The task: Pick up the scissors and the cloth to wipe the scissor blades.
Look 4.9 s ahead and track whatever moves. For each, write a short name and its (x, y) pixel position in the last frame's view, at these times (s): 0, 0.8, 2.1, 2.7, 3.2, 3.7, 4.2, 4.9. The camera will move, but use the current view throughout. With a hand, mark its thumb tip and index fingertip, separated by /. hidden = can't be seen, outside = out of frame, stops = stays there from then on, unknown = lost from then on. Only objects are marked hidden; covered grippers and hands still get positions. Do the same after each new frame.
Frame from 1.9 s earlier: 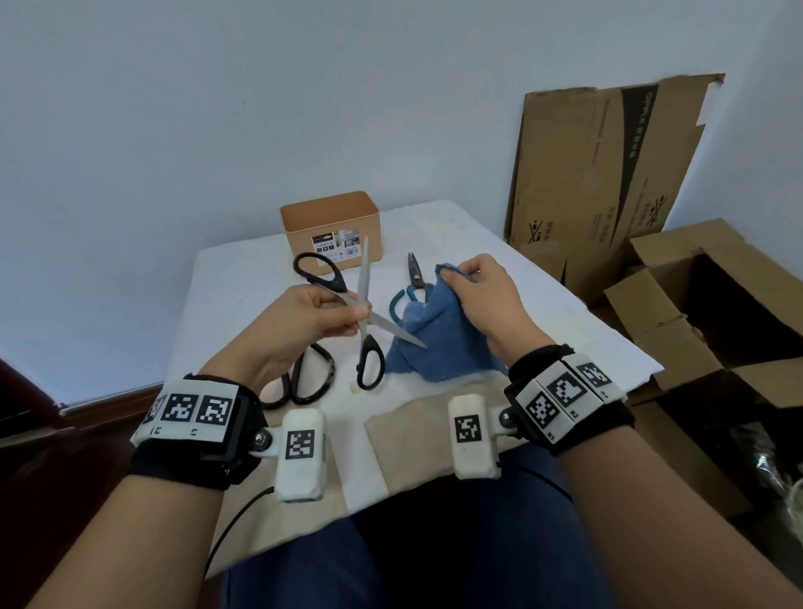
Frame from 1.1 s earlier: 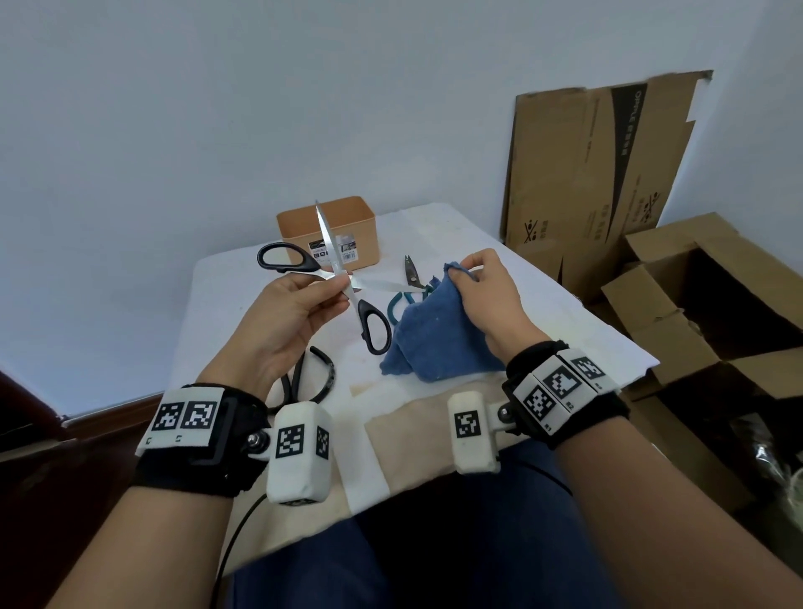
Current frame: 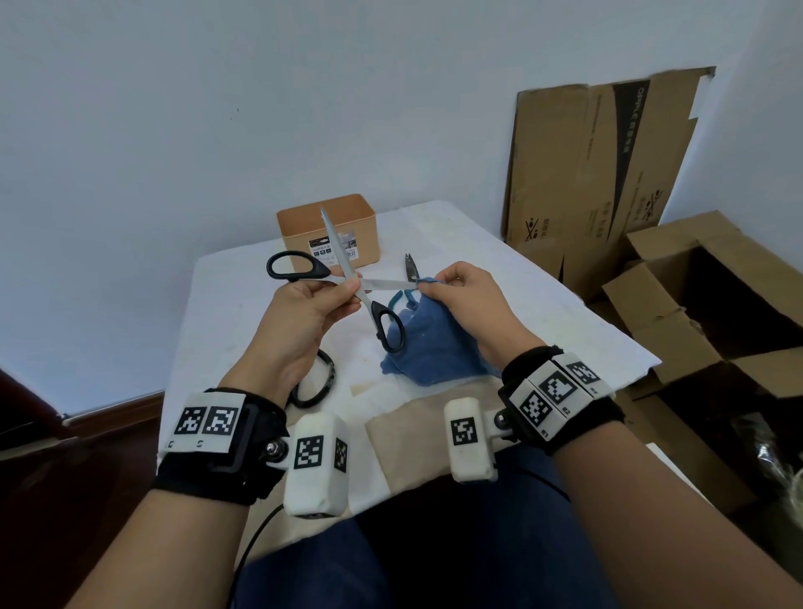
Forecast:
black-handled scissors with silver blades: (355, 284) (375, 262) (364, 292) (366, 303) (374, 318) (386, 321) (364, 310) (370, 316)
blue cloth: (433, 339) (419, 339) (421, 348) (432, 335) (413, 347) (419, 349) stops
left hand: (353, 284)/(358, 289) (345, 271)/(352, 274) (359, 289)/(370, 300) (363, 305)/(369, 311) (371, 321)/(378, 331) (381, 319)/(388, 328) (364, 307)/(368, 317) (369, 309)/(382, 325)
right hand: (418, 279)/(429, 287) (394, 253)/(385, 299) (426, 285)/(407, 303) (435, 275)/(437, 254) (401, 313)/(390, 305) (397, 312)/(400, 312) (418, 304)/(420, 311) (429, 295)/(428, 301)

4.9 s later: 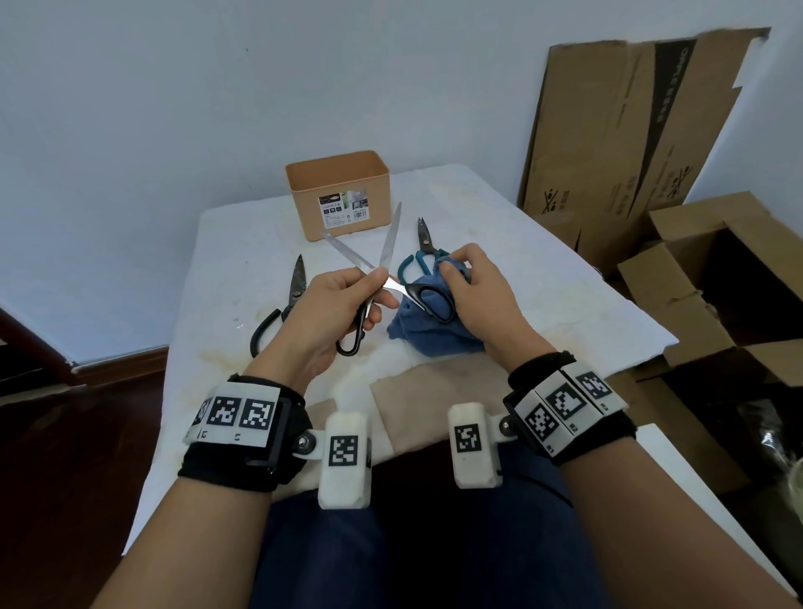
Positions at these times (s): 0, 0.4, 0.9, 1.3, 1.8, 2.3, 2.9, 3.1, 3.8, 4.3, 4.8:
black-handled scissors with silver blades: (381, 276) (385, 279) (397, 278) (400, 279) (403, 275) (392, 282) (394, 280) (397, 277) (401, 279) (403, 291) (400, 284)
blue cloth: (434, 315) (430, 305) (430, 308) (429, 308) (430, 304) (442, 300) (436, 301) (429, 306) (442, 309) (448, 306) (446, 298)
left hand: (381, 269)/(393, 286) (386, 271)/(393, 292) (398, 278)/(403, 294) (403, 273)/(404, 294) (407, 274)/(402, 301) (395, 278)/(396, 304) (395, 273)/(395, 298) (401, 271)/(399, 295) (407, 277)/(398, 304) (406, 288)/(400, 317) (404, 279)/(397, 307)
right hand: (444, 257)/(442, 264) (425, 256)/(417, 254) (404, 268)/(415, 272) (408, 260)/(416, 284) (415, 251)/(427, 287) (453, 230)/(440, 259) (424, 258)/(430, 254) (411, 259)/(415, 261) (417, 251)/(427, 269) (436, 238)/(441, 259) (439, 239)/(445, 247)

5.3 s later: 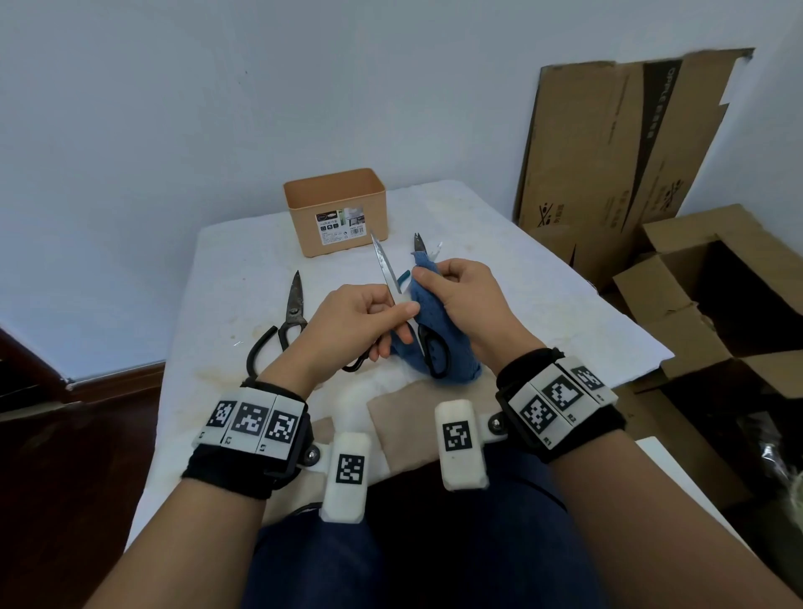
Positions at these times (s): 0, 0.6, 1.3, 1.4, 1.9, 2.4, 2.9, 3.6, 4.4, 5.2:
black-handled scissors with silver blades: (403, 306) (403, 312) (388, 300) (391, 302) (404, 307) (404, 317) (391, 317) (390, 308) (403, 317) (394, 323)
blue cloth: (439, 324) (439, 323) (446, 314) (443, 312) (435, 324) (439, 329) (445, 323) (427, 308) (430, 319) (448, 310)
left hand: (411, 304)/(402, 327) (413, 310)/(396, 331) (395, 301)/(389, 327) (398, 302)/(394, 328) (411, 305)/(405, 324) (412, 319)/(399, 341) (400, 316)/(388, 344) (400, 308)/(390, 332) (411, 320)/(400, 341) (402, 324)/(385, 350)
right hand: (413, 265)/(419, 285) (424, 259)/(429, 288) (475, 248)/(452, 270) (458, 246)/(436, 271) (418, 268)/(416, 286) (431, 265)/(426, 290) (472, 251)/(448, 274) (448, 259)/(433, 264) (430, 280)/(417, 286) (467, 257)/(460, 268)

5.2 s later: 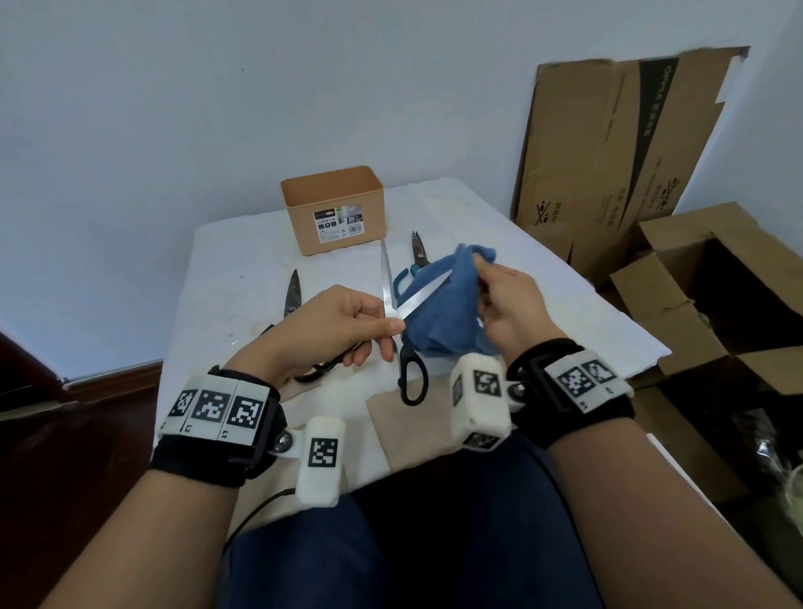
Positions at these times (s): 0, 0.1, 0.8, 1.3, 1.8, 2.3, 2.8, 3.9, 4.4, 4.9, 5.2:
black-handled scissors with silver blades: (393, 321) (384, 317) (387, 321) (386, 322) (382, 322) (356, 302) (372, 308) (384, 305) (375, 317) (391, 281) (404, 290)
blue cloth: (447, 308) (450, 304) (438, 321) (438, 329) (443, 328) (451, 310) (450, 303) (454, 293) (438, 316) (443, 312) (449, 312)
left hand: (401, 322)/(384, 348) (393, 317)/(374, 344) (395, 326)/(369, 347) (394, 330)/(370, 349) (393, 327)/(370, 349) (367, 305)/(351, 328) (382, 314)/(368, 338) (393, 310)/(378, 333) (384, 318)/(378, 337) (339, 260)/(353, 274) (363, 268)/(381, 280)
right hand: (466, 255)/(459, 266) (480, 247)/(472, 259) (404, 295)/(422, 303) (400, 312)/(418, 317) (420, 302)/(440, 308) (464, 253)/(475, 275) (474, 250)/(489, 225) (491, 206)/(475, 202) (427, 258)/(424, 279) (449, 266)/(450, 263) (463, 264)/(461, 262)

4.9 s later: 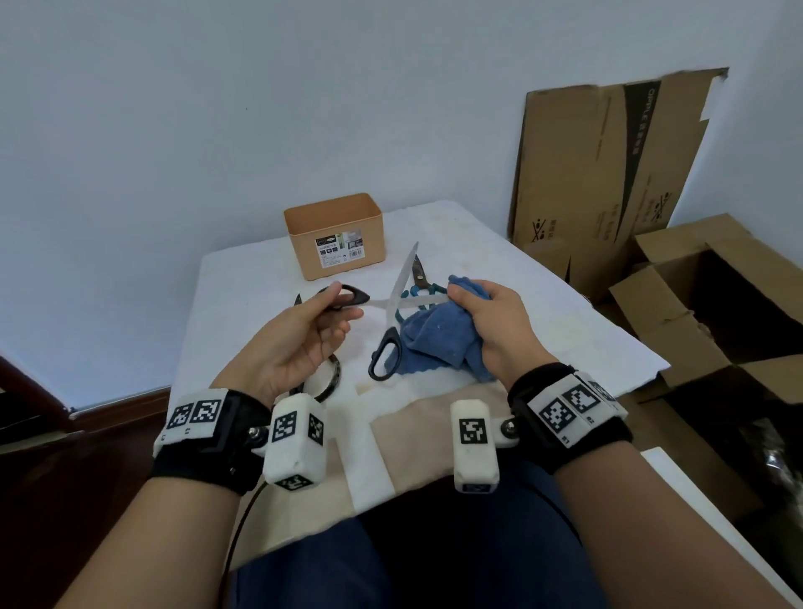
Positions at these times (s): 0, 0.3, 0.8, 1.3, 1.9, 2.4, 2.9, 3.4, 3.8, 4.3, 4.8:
black-handled scissors with silver blades: (391, 304) (404, 312) (392, 307) (377, 315) (381, 326) (383, 326) (382, 320) (385, 322) stops
left hand: (340, 286)/(355, 299) (363, 293)/(381, 303) (392, 312)/(401, 315) (375, 317)/(379, 323) (382, 328)/(390, 332) (384, 324)/(392, 329) (385, 324)/(388, 329) (386, 324)/(391, 329) (392, 329)/(396, 333) (387, 329)/(390, 337) (393, 329)/(397, 335)
right hand: (446, 288)/(447, 285) (460, 285)/(458, 283) (449, 284)/(450, 280) (458, 268)/(439, 270) (401, 306)/(400, 304) (398, 319)/(391, 311) (405, 313)/(401, 304) (401, 314)/(394, 308) (411, 310)/(403, 305) (431, 303)/(425, 291) (401, 320)/(395, 315)

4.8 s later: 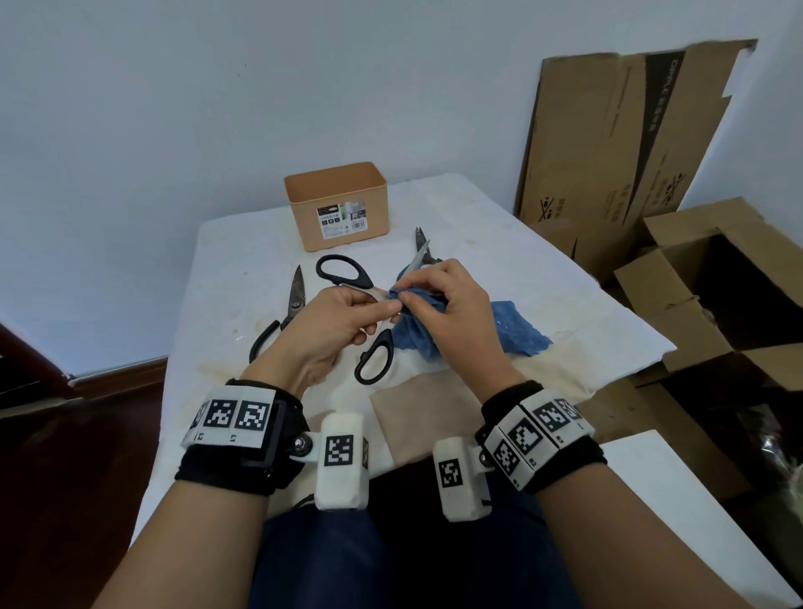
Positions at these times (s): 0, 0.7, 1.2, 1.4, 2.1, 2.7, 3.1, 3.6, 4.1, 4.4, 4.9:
black-handled scissors with silver blades: (390, 300) (397, 296) (400, 305) (395, 299) (363, 277) (369, 282) (384, 292) (389, 297) (394, 304) stops
blue cloth: (445, 323) (442, 322) (444, 319) (443, 311) (460, 306) (446, 302) (447, 319) (447, 319) (443, 315) (439, 310) (443, 302)
left hand: (397, 302)/(400, 308) (399, 298)/(403, 300) (404, 308)/(403, 310) (399, 302)/(401, 309) (368, 275)/(370, 293) (376, 279)/(374, 300) (390, 290)/(386, 310) (399, 297)/(394, 305) (398, 304)/(395, 308) (399, 304)/(395, 313) (405, 300)/(396, 314)
right hand: (405, 292)/(399, 287) (409, 282)/(421, 308) (427, 268)/(434, 301) (444, 252)/(443, 291) (508, 237)/(498, 232) (445, 241)/(428, 235) (402, 274)/(405, 282) (403, 279)/(410, 291) (411, 272)/(417, 288) (427, 254)/(433, 280) (469, 252)/(475, 247)

